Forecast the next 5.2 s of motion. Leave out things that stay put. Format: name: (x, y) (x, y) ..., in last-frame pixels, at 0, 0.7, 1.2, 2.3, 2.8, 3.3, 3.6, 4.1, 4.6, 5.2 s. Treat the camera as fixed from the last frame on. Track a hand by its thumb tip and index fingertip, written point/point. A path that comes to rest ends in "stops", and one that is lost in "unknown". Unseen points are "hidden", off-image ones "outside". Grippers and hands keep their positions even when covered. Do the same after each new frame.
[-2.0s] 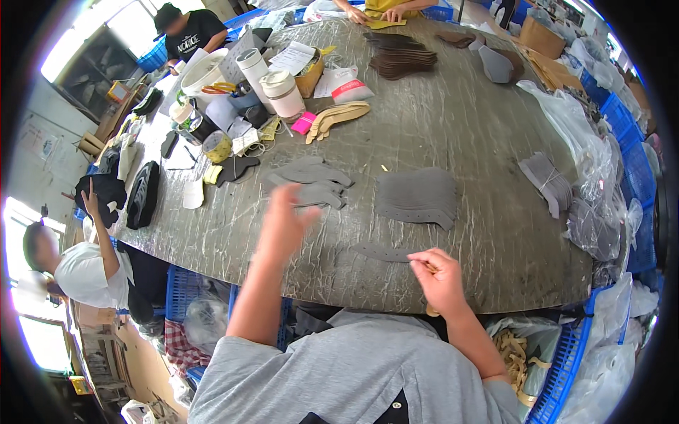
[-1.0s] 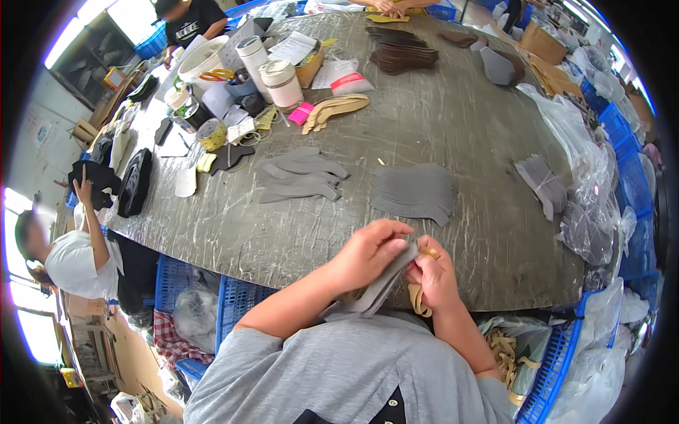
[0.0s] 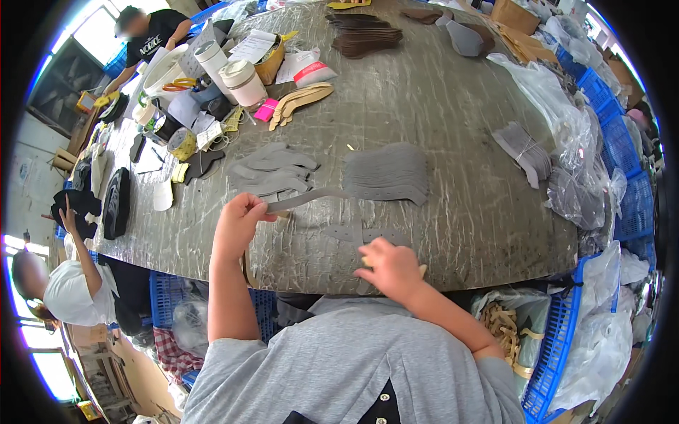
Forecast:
gray perforated shoe piece: (366, 234) (348, 233) (366, 234) (365, 232) (364, 232) (364, 232) (359, 230) (273, 193) stops
bunch of gray paper-backed strips: (247, 265) (287, 260) (292, 270) (311, 275) (311, 275) (313, 278) (312, 276) (252, 239) (304, 256) (350, 287)
wad of tan backing paper: (420, 271) (405, 261) (429, 260) (414, 251) (413, 253) (447, 262) (446, 263) (394, 246) (394, 285) (395, 273)
curved gray strip: (310, 197) (335, 221) (360, 226) (365, 239) (364, 238) (363, 238) (358, 237) hidden hidden hidden
left hand: (264, 205)/(264, 209) (290, 216)/(284, 215) (296, 238)/(301, 231) (327, 231)/(322, 229) (327, 230)/(322, 229) (328, 229)/(322, 229) (326, 228)/(321, 228) (263, 190)/(248, 169) (406, 284)/(391, 197) (380, 223)/(389, 221)
right hand: (360, 269)/(364, 257) (385, 233)/(387, 227) (414, 233)/(417, 238) (400, 242)/(409, 225) (401, 243)/(408, 226) (397, 246)/(392, 233) (395, 249)/(383, 238) (381, 247)/(378, 239) (370, 250)/(369, 247) (381, 241)/(380, 242)

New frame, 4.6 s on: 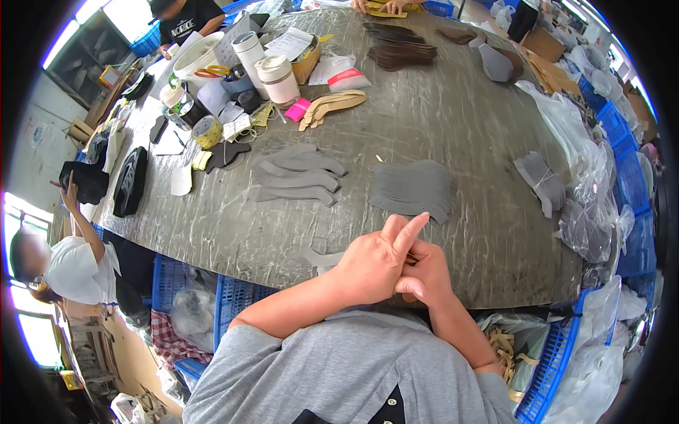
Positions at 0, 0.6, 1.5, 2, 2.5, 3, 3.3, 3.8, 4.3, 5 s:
bunch of gray paper-backed strips: (327, 260) (368, 294) (331, 253) (338, 260) (324, 244) (310, 229) (306, 228) (295, 228) (269, 274) hidden
wad of tan backing paper: (408, 297) (412, 285) (427, 286) (424, 288) (425, 288) (455, 275) (484, 288) hidden hidden hidden
curved gray strip: hidden (390, 290) (411, 251) (413, 250) (401, 283) (402, 252) (407, 259) (389, 245) (314, 200) (397, 253)
gray perforated shoe piece: hidden hidden hidden hidden hidden hidden hidden hidden (381, 225) (398, 240)
left hand: (423, 297)/(418, 212) (404, 236)/(413, 235) (392, 257)/(418, 235) (400, 256)/(420, 239) (403, 260)/(419, 248) (367, 254)/(380, 252) (360, 255)/(369, 251) (360, 238)/(366, 236) (278, 221)/(276, 215) (359, 246)/(355, 243)
right hand: (390, 260)/(389, 257) (402, 253)/(401, 253) (415, 249)/(411, 250) (414, 253)/(412, 252) (419, 255)/(418, 257) (473, 248)/(469, 244) (504, 266)/(503, 264) (513, 326)/(514, 326) (384, 233)/(401, 186) (432, 256)/(438, 250)

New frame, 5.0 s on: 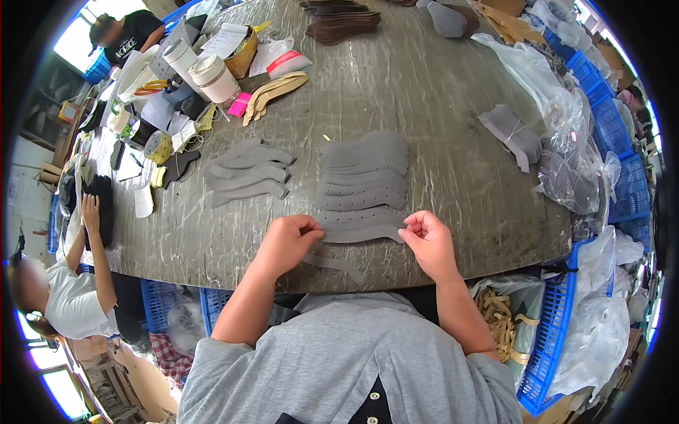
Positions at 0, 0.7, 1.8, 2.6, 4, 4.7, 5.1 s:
bunch of gray paper-backed strips: hidden hidden hidden (280, 253) (288, 252) (295, 253) (288, 246)
gray perforated shoe piece: (362, 220) (362, 220) (361, 218) (248, 194) stops
left hand: (320, 234)/(317, 231) (324, 235)/(320, 231) (325, 228)/(322, 226) (388, 278)/(368, 191) (348, 283)/(376, 197) (353, 309)/(375, 203) (364, 324)/(382, 213)
right hand: (401, 231)/(406, 224) (401, 230)/(408, 220) (382, 248)/(358, 235) (352, 244)/(350, 239) (351, 244)/(346, 246) (351, 251)/(348, 252) (355, 246)/(353, 251)

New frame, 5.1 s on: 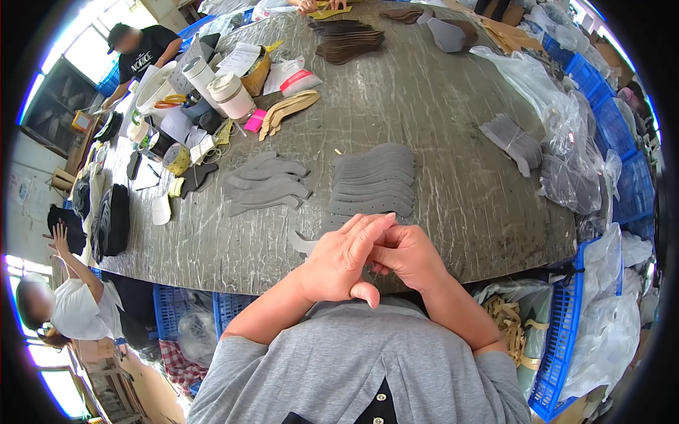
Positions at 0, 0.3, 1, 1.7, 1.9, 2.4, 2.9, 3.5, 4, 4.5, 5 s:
bunch of gray paper-backed strips: (303, 245) (304, 245) (338, 281) (247, 241) hidden hidden hidden hidden hidden hidden (291, 252)
curved gray strip: hidden hidden (361, 260) (361, 237) (349, 234) (363, 229) (363, 229) (362, 230) (356, 232) hidden hidden
gray perforated shoe piece: hidden hidden hidden (363, 222) (363, 222) (363, 222) (363, 222) (363, 222) (361, 223) (303, 201) (267, 202)
wad of tan backing paper: hidden hidden hidden (443, 228) (430, 230) (417, 237) (411, 224) (407, 227) (434, 262) (447, 260) (419, 268)
left hand: (374, 318)/(389, 215) (374, 319)/(387, 215) (358, 213)/(368, 209) (311, 247)/(309, 245) (305, 240)/(299, 239) (320, 231)/(316, 232) (325, 231)/(320, 231) (326, 231)/(320, 230) (328, 230)/(321, 231) (268, 214)/(258, 212) (387, 279)/(370, 200)
right hand: (365, 248)/(363, 253) (362, 251)/(362, 255) (379, 236)/(377, 237) (480, 195)/(474, 204) (411, 241)/(417, 225) (402, 224)/(406, 222) (396, 228)/(404, 223) (395, 230)/(403, 225) (385, 248)/(367, 231) (398, 236)/(398, 216) (358, 247)/(359, 248)

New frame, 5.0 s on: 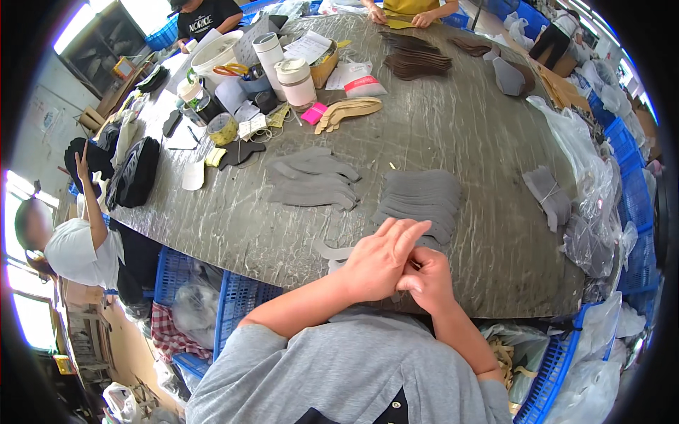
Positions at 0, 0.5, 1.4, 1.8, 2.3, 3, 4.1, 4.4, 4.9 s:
bunch of gray paper-backed strips: (335, 253) (350, 263) (353, 262) (353, 261) (352, 262) (374, 299) hidden hidden hidden
wad of tan backing paper: (445, 295) (414, 296) hidden hidden hidden (429, 251) (446, 276) (450, 282) (452, 256)
curved gray strip: hidden hidden hidden hidden hidden (396, 303) (343, 240) (406, 247) (408, 250)
gray perforated shoe piece: hidden hidden (434, 246) (434, 246) (434, 246) hidden (402, 247) (406, 242) (406, 242)
left hand: (423, 300)/(422, 222) (414, 283)/(428, 228) (427, 297)/(424, 215) (426, 306)/(427, 220) (425, 306)/(427, 222) (411, 262)/(416, 254) (333, 246)/(332, 244) (366, 239)/(364, 237) (373, 239)/(369, 235)
right hand: (397, 263)/(397, 263) (398, 264)/(398, 264) (395, 275)/(398, 266) (392, 278)/(394, 269) (393, 274)/(392, 273) (419, 253)/(418, 250) (432, 257)/(432, 250) (448, 267)/(451, 262) (440, 255)/(445, 251)

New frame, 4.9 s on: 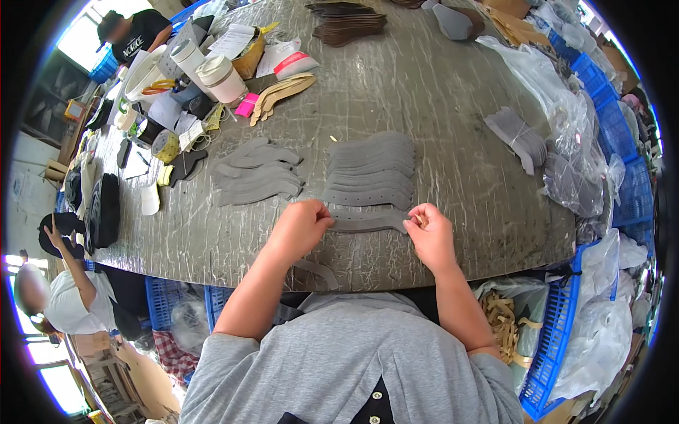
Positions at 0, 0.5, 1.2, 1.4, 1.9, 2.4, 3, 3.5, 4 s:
wad of tan backing paper: (420, 220) (419, 221) (450, 258) (454, 257) (395, 238) (384, 281) (397, 260) (435, 254) (428, 253)
gray perforated shoe piece: (369, 215) (369, 215) (365, 216) (367, 215) (259, 194) stops
curved gray strip: hidden hidden hidden hidden (211, 249) (302, 248) (370, 272) (368, 217) (372, 217)
left hand: (329, 220)/(325, 217) (333, 223)/(329, 221) (334, 222)/(328, 220) (333, 221)/(328, 219) (280, 211)/(262, 180) (403, 276)/(392, 201) (373, 237)/(379, 229) (323, 211)/(320, 212) (334, 210)/(330, 212)
right hand: (406, 222)/(411, 217) (408, 222)/(413, 216) (402, 237)/(386, 225) (410, 232)/(401, 220) (378, 237)/(377, 227) (362, 253)/(367, 241) (394, 224)/(386, 225) (425, 214)/(428, 215) (410, 217)/(416, 213)

